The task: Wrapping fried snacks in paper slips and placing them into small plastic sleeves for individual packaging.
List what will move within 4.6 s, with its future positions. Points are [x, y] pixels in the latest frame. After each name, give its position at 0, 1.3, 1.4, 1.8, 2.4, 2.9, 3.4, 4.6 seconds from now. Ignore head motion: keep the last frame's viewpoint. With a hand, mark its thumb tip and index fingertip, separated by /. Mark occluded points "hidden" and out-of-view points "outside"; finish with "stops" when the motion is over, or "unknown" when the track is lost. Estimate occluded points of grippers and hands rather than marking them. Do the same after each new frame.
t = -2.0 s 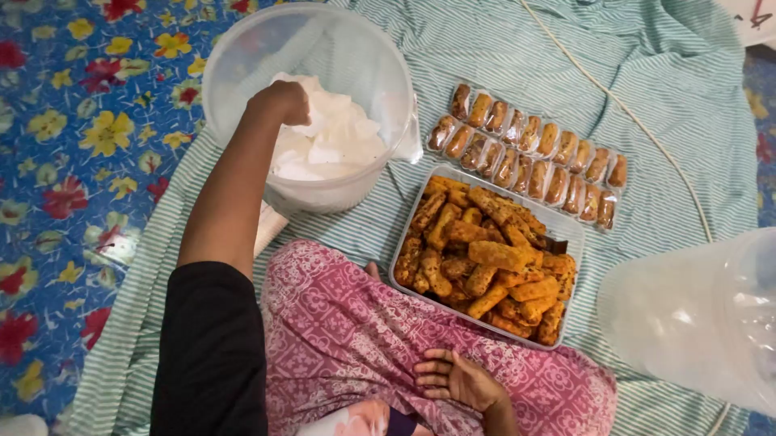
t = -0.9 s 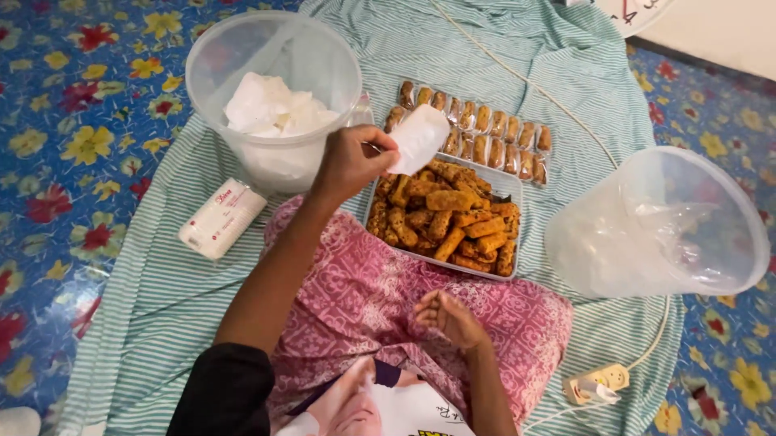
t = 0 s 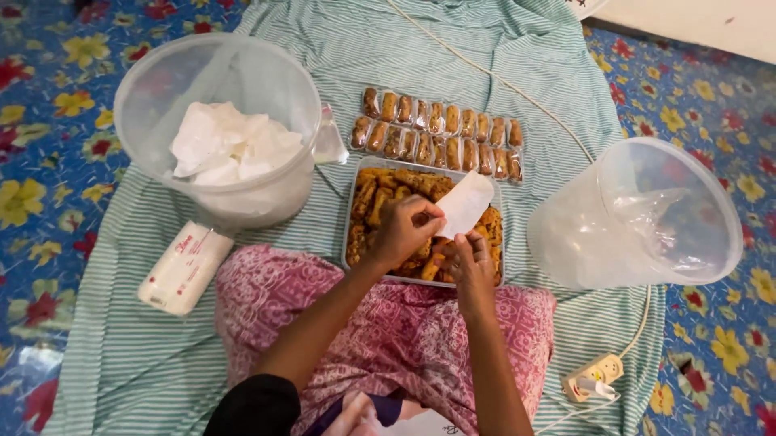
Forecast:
white paper slip: [463, 205] [377, 207] [370, 203] [350, 191] [345, 199] [347, 200] [349, 201] [350, 207]
left hand: [441, 221]/[442, 215] [373, 200]/[371, 193] [367, 195]/[361, 187] [349, 187]/[346, 182] [346, 190]/[345, 188] [348, 192]/[346, 191] [350, 193]/[348, 191] [350, 199]/[349, 198]
right hand: [460, 236]/[460, 230] [414, 259]/[413, 260] [398, 281]/[398, 282] [389, 327]/[382, 335] [393, 312]/[391, 329] [391, 321]/[392, 331] [428, 359]/[425, 359] [430, 384]/[431, 359]

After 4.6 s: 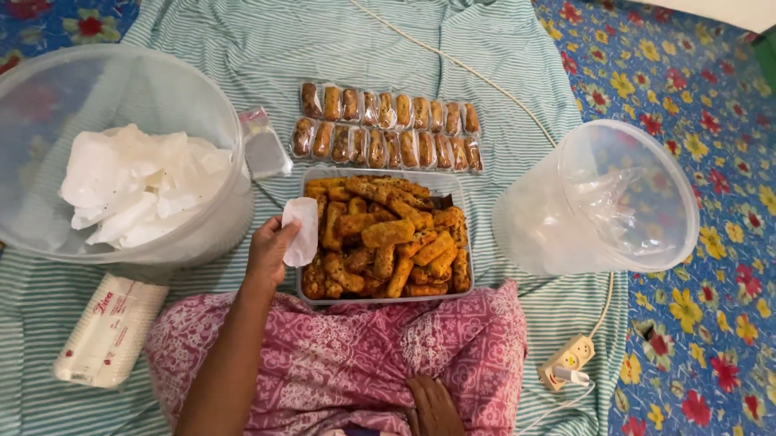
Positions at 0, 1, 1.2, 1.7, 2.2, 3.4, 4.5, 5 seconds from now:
white paper slip: [299, 231] [304, 232] [306, 231] [305, 231] [304, 232] [340, 246] [341, 250] [326, 236]
left hand: [299, 223]/[297, 221] [303, 223]/[301, 220] [303, 224]/[303, 219] [303, 223]/[301, 222] [302, 223]/[301, 221] [337, 240]/[331, 236] [315, 229]/[358, 237] [299, 216]/[339, 218]
right hand: [409, 406]/[408, 380] [404, 397]/[399, 369] [410, 402]/[407, 384] [405, 394]/[400, 367] [404, 392]/[403, 367] [344, 263]/[357, 255] [348, 267]/[361, 260] [382, 240]/[383, 239]

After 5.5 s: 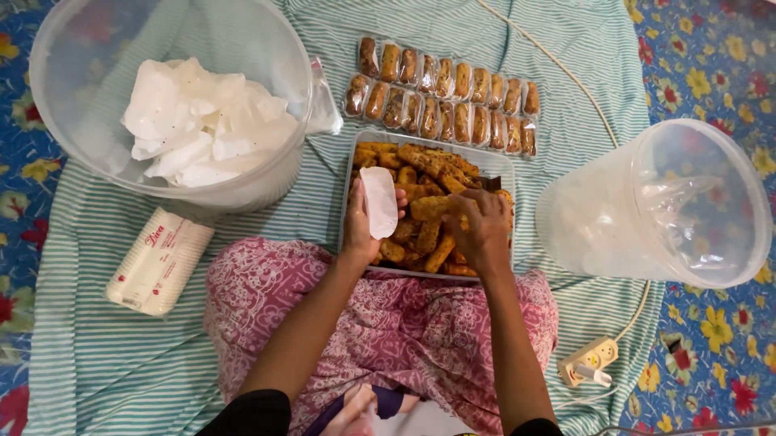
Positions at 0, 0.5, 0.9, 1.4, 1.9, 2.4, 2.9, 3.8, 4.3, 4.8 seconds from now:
white paper slip: [380, 202] [383, 204] [385, 204] [383, 207] [383, 212] [384, 216] [392, 216] [392, 212] [412, 234] [433, 244]
golden fried snack stick: [434, 207] [434, 207] [434, 207] [434, 207] [430, 211] [424, 201] [404, 208] [393, 216] [409, 236] [429, 245]
left hand: [356, 178]/[392, 181] [354, 181]/[388, 179] [361, 186]/[390, 183] [360, 185]/[391, 184] [360, 189]/[391, 188] [362, 193]/[392, 192] [377, 193]/[401, 191] [379, 192]/[403, 195] [392, 200]/[422, 202] [435, 241]/[419, 203]
right hand: [445, 217]/[451, 203] [458, 220]/[454, 211] [405, 242]/[409, 234] [442, 214]/[450, 192] [445, 219]/[451, 204] [443, 219]/[455, 204] [409, 226]/[421, 220] [381, 244]/[403, 223] [447, 223]/[421, 218] [473, 224]/[422, 215]

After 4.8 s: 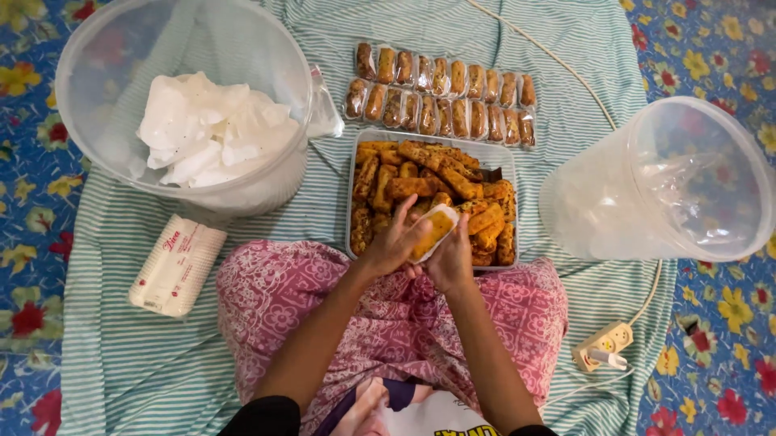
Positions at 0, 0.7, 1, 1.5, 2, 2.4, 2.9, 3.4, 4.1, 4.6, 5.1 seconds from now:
white paper slip: [434, 233] [444, 223] [443, 222] [429, 201] [429, 199] [426, 197] [418, 194] [417, 193] [389, 175] [388, 173] [370, 168]
golden fried snack stick: [430, 234] [440, 224] [441, 221] [427, 200] [428, 196] [425, 195] [417, 193] [414, 192] [384, 176] [382, 175] [363, 169]
clear plastic sleeve: hidden hidden hidden hidden hidden [763, 122] [753, 172] [737, 141] [460, 204] [425, 197] [406, 193]
left hand: [435, 227]/[419, 193] [439, 250]/[431, 207] [436, 241]/[432, 211] [421, 219]/[411, 192] [423, 218]/[411, 191] [418, 214]/[410, 191] [410, 211]/[402, 188] [411, 211]/[399, 185] [381, 192]/[365, 169] [384, 193]/[366, 168] [367, 188]/[347, 163]
right hand: [473, 210]/[423, 206] [484, 206]/[443, 201] [479, 205]/[442, 201] [685, 155]/[666, 149] [657, 168]/[651, 185] [716, 169]/[739, 162] [740, 203]/[715, 186] [703, 183]/[711, 181] [493, 203]/[496, 172] [452, 207]/[455, 185] [410, 223]/[422, 167]

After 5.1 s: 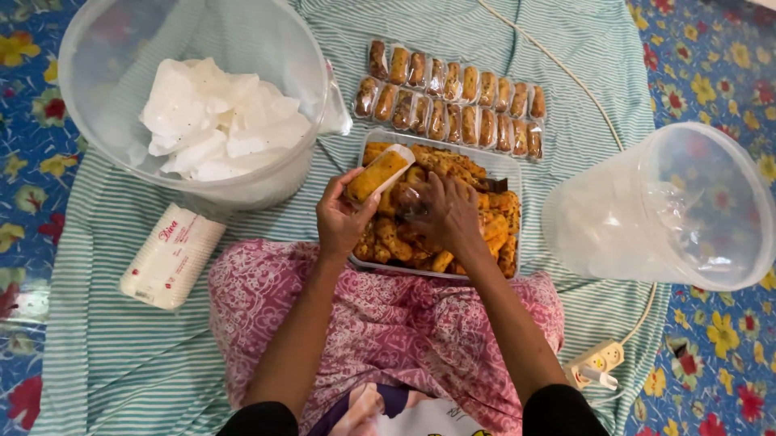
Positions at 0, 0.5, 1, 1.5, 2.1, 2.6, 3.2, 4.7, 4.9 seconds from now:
white paper slip: [382, 173] [387, 178] [404, 191] [423, 216] [426, 220] [420, 212] [437, 232] [455, 217] [459, 215]
golden fried snack stick: [376, 174] [382, 178] [399, 192] [418, 216] [424, 218] [416, 213] [432, 233] [451, 219] [456, 217]
clear plastic sleeve: [413, 199] [472, 190] [459, 201] [469, 194] [464, 194] [459, 198] [470, 224] [456, 216] [459, 216]
left hand: [377, 193]/[358, 166] [383, 198]/[366, 169] [395, 211]/[382, 183] [412, 235]/[407, 205] [419, 232]/[417, 203] [419, 228]/[412, 200] [428, 255]/[422, 222] [438, 245]/[428, 224] [445, 249]/[424, 221]
right hand: [415, 229]/[432, 175] [476, 189]/[485, 179] [429, 244]/[459, 214] [453, 221]/[460, 216] [454, 217]/[463, 218] [432, 225]/[440, 227] [529, 242]/[488, 218] [480, 222]/[449, 203] [489, 221]/[458, 202]

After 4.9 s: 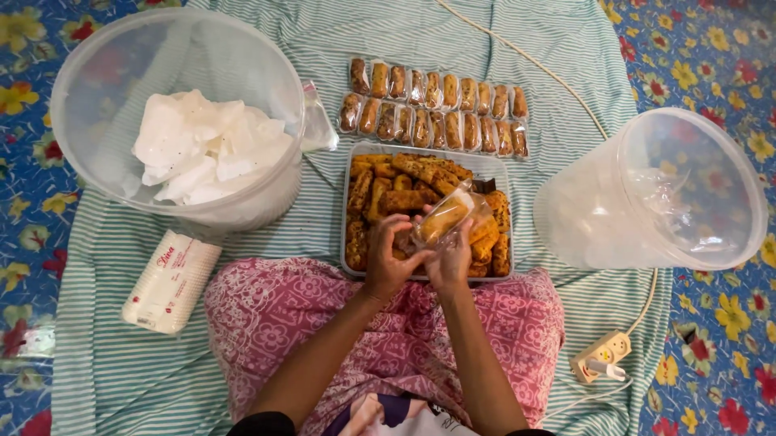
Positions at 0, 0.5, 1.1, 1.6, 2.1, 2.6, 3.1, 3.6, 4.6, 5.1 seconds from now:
white paper slip: [446, 217] [458, 217] [446, 219] [442, 215] [444, 220] [444, 218] [446, 221] [448, 223] [430, 226] [433, 224]
golden fried snack stick: [444, 219] [456, 219] [444, 221] [440, 216] [443, 219] [442, 218] [443, 220] [444, 220] [426, 221] [429, 218]
clear plastic sleeve: [446, 218] [455, 220] [446, 221] [442, 219] [441, 226] [441, 224] [441, 226] [441, 225] [429, 226] [431, 223]
left hand: [435, 251]/[411, 225] [422, 252]/[426, 252] [422, 245]/[413, 246] [421, 241]/[413, 241] [417, 238]/[411, 235] [421, 241]/[410, 227] [420, 243]/[411, 228] [422, 244]/[413, 226] [420, 242]/[415, 224] [418, 237]/[418, 223]
right hand: [477, 220]/[446, 205] [491, 220]/[458, 202] [475, 221]/[437, 207] [450, 227]/[427, 213] [452, 232]/[432, 222] [449, 230]/[429, 216] [451, 238]/[456, 225] [442, 229]/[457, 232] [422, 234]/[431, 223] [426, 230]/[431, 223]

